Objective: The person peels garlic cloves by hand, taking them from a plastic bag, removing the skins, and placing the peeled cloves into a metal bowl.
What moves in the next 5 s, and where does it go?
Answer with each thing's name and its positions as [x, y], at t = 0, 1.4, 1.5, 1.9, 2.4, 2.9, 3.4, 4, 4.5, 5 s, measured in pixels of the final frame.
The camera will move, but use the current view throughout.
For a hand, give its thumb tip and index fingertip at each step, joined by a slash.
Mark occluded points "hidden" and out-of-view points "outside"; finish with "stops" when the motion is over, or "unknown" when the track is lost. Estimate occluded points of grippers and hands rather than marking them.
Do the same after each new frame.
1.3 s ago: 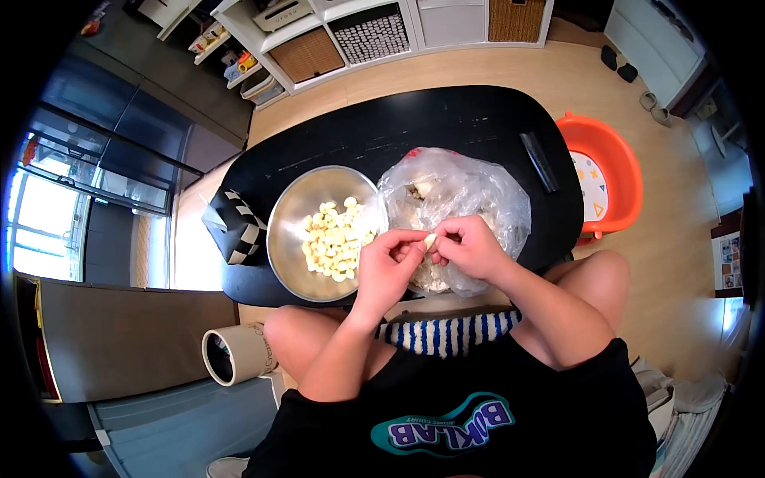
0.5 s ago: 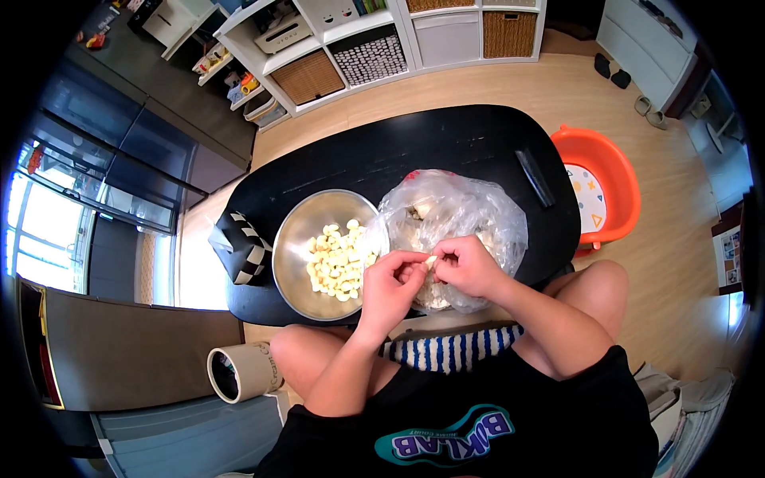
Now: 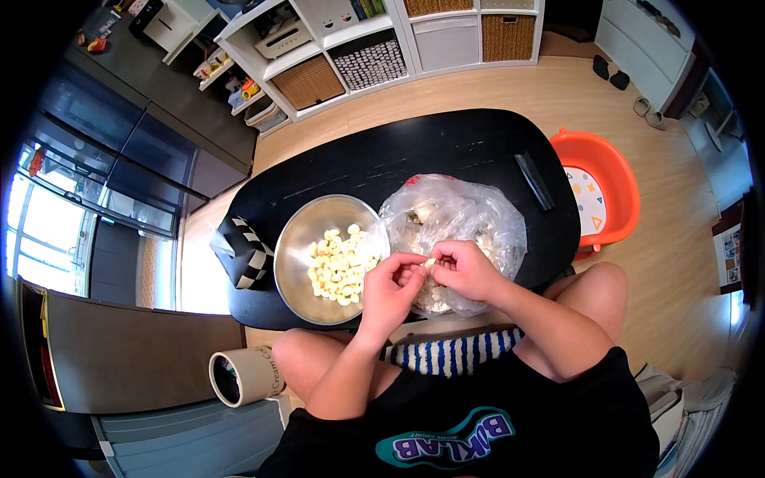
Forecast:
left hand: [422, 270]/[423, 262] [417, 267]/[418, 258] [417, 266]/[416, 254] [414, 265]/[411, 250] [418, 264]/[415, 256] [421, 269]/[421, 262] [423, 272]/[422, 266] stops

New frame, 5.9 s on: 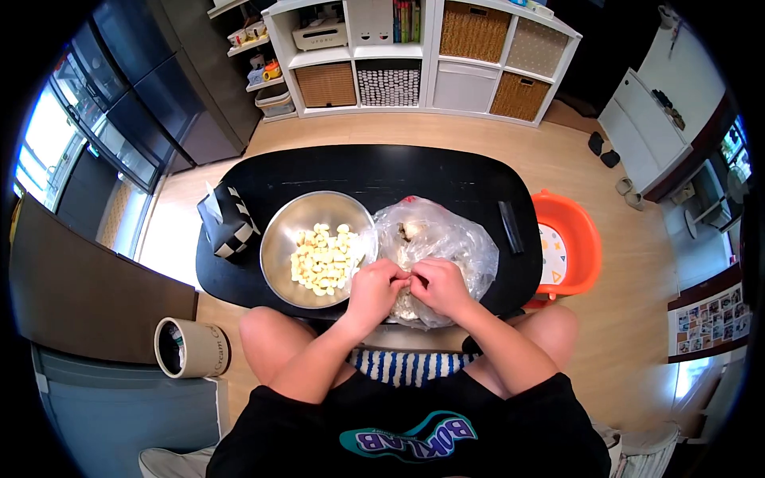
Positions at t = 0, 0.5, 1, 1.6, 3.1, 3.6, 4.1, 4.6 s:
left hand: [405, 283]/[402, 277] [408, 278]/[405, 272] [404, 271]/[401, 267] [399, 266]/[396, 262] [402, 273]/[401, 266] stops
right hand: [413, 279]/[420, 280] [415, 274]/[418, 273] [419, 268]/[422, 268] [417, 268]/[416, 267] [410, 271]/[409, 269] stops

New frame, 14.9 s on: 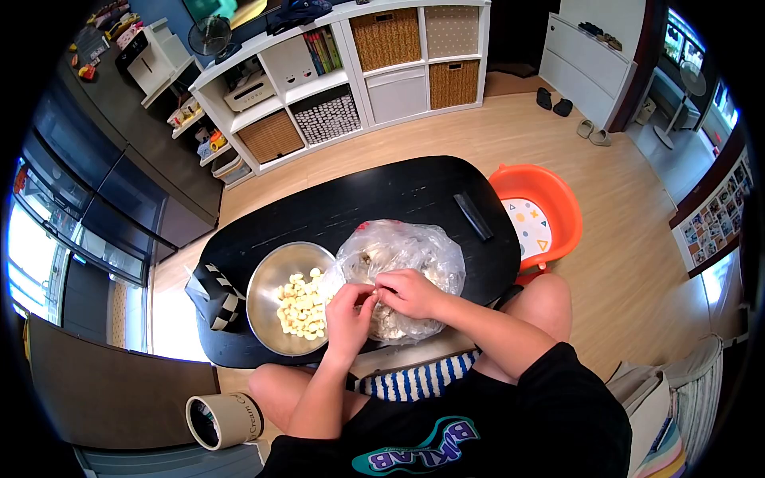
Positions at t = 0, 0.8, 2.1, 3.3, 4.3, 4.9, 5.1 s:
left hand: [375, 296]/[373, 290] [374, 297]/[370, 294] [376, 297]/[372, 294] [370, 293]/[365, 286] [365, 290]/[362, 283] stops
right hand: [379, 294]/[385, 291] [383, 296]/[386, 291] [382, 294]/[387, 292] [383, 288]/[386, 287] [374, 299]/[370, 282] stops

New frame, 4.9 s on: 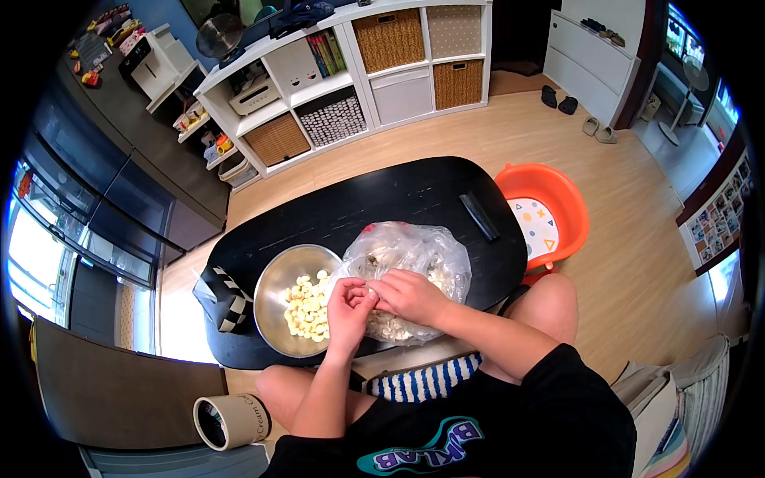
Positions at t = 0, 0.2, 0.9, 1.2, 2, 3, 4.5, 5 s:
left hand: [374, 294]/[364, 283] [374, 294]/[364, 282] [377, 294]/[372, 284] [378, 293]/[380, 292] [379, 293]/[384, 294] [372, 292]/[383, 292] [369, 291]/[374, 294] [375, 292]/[376, 292]

